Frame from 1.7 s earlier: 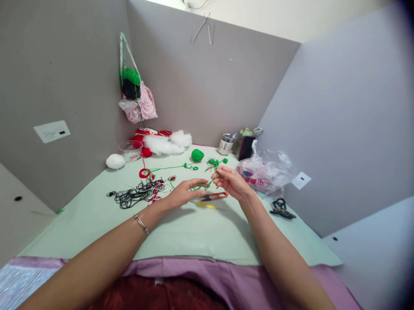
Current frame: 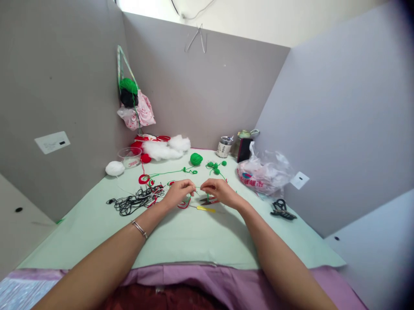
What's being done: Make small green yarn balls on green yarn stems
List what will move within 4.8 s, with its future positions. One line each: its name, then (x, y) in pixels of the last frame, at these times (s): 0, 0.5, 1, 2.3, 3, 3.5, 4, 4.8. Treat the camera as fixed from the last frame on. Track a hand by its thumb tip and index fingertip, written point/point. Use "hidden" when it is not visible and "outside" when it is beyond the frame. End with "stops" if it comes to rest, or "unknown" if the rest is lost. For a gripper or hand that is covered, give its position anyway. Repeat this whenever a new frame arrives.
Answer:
green yarn strand: (196, 191) (195, 189) (196, 178) (196, 194) (197, 188) (195, 190) stops
short green yarn scrap: hidden hidden (212, 173) (234, 192) stops
left hand: (196, 188)/(196, 192) (196, 184)/(197, 189) (189, 176)/(189, 179) (198, 191)/(197, 191) (198, 185)/(195, 189) (198, 184)/(194, 188) (199, 185)/(194, 188) (199, 183)/(202, 188)
right hand: (204, 189)/(201, 191) (201, 190)/(200, 192) (208, 180)/(208, 182) (223, 167)/(223, 170) (203, 180)/(205, 184) (199, 183)/(201, 188) stops

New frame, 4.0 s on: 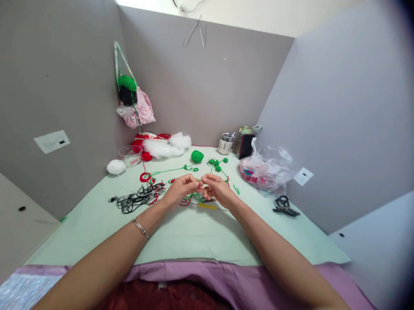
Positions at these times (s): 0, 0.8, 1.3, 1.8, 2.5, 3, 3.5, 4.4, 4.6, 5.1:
left hand: (200, 183)/(195, 186) (200, 181)/(203, 185) (211, 201)/(211, 207) (211, 205)/(211, 211) (195, 183)/(203, 180) (196, 183)/(203, 177) (196, 184)/(203, 181) (196, 184)/(203, 180) (197, 184)/(203, 179) (197, 185)/(203, 186)
right hand: (201, 178)/(204, 183) (199, 180)/(203, 185) (209, 173)/(207, 175) (205, 176)/(203, 176) (199, 180)/(198, 184) stops

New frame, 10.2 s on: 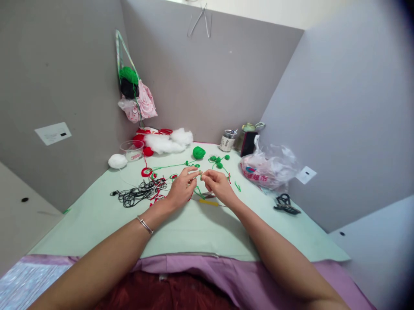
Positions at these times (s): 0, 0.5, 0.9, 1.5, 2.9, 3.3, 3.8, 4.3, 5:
green yarn strand: (198, 188) (197, 185) (196, 184) (197, 184) (201, 177) (202, 174) (196, 188) (199, 192) (200, 193)
left hand: (197, 179)/(204, 177) (199, 176)/(198, 176) (196, 177)/(194, 180) (199, 176)/(198, 177) (202, 178)/(205, 183) (198, 171)/(203, 171) (200, 175)/(201, 182) (200, 179)/(206, 178) (200, 180)/(206, 172)
right hand: (202, 176)/(203, 183) (201, 180)/(200, 184) (202, 179)/(201, 182) (202, 179)/(201, 182) (207, 173)/(206, 174) (212, 169)/(212, 172) (201, 182)/(198, 181) (203, 176)/(202, 183) (203, 176)/(204, 183)

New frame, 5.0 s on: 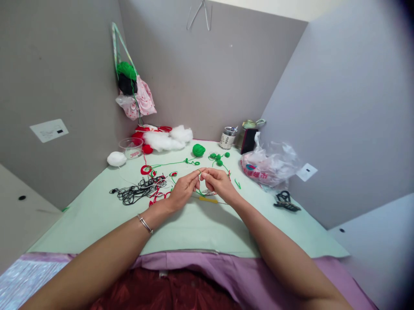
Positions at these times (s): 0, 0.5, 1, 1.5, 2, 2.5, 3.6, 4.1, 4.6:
green yarn strand: (199, 190) (199, 191) (199, 189) (199, 187) (198, 185) (195, 183) (195, 178) (201, 176) (208, 175)
left hand: (199, 178)/(205, 170) (200, 178)/(206, 177) (200, 179)/(207, 172) (199, 179)/(207, 174) (198, 176)/(203, 180) (199, 173)/(198, 174) (192, 173)/(189, 175) (203, 180)/(204, 182) (206, 179)/(207, 193)
right hand: (202, 173)/(203, 180) (202, 174)/(202, 181) (201, 174)/(203, 181) (201, 174)/(204, 180) (202, 173)/(203, 180) (201, 176)/(201, 180) (202, 174)/(201, 177) (207, 168)/(208, 172) (215, 163)/(215, 165)

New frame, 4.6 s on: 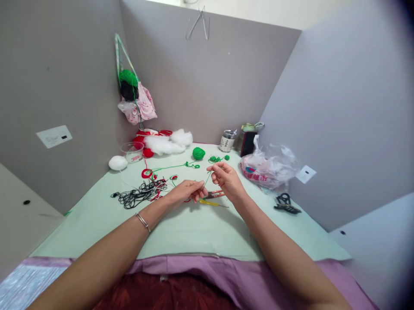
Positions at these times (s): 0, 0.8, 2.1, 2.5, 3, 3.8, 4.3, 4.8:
green yarn strand: (208, 178) (217, 179) (214, 181) (213, 181) (199, 185) (201, 186) (200, 192) (200, 191)
small green crocheted ball piece: hidden (173, 192) (172, 167) (166, 159) (193, 175) (194, 173) (198, 181) (199, 179)
loose red yarn tangle: (158, 203) (158, 203) (164, 204) (164, 205) (164, 208) (164, 210) (165, 211) hidden
left hand: (206, 183)/(207, 196) (174, 199)/(179, 192) (173, 169)/(172, 171) (171, 162)/(170, 158) (192, 175)/(189, 171) (195, 176)/(192, 174) (199, 184)/(197, 175) (200, 183)/(198, 179)
right hand: (214, 166)/(215, 169) (221, 163)/(220, 167) (216, 166)/(215, 168) (215, 167)/(212, 167) (198, 180)/(195, 178) (207, 175)/(199, 172) (204, 179)/(202, 177) (202, 177)/(202, 180)

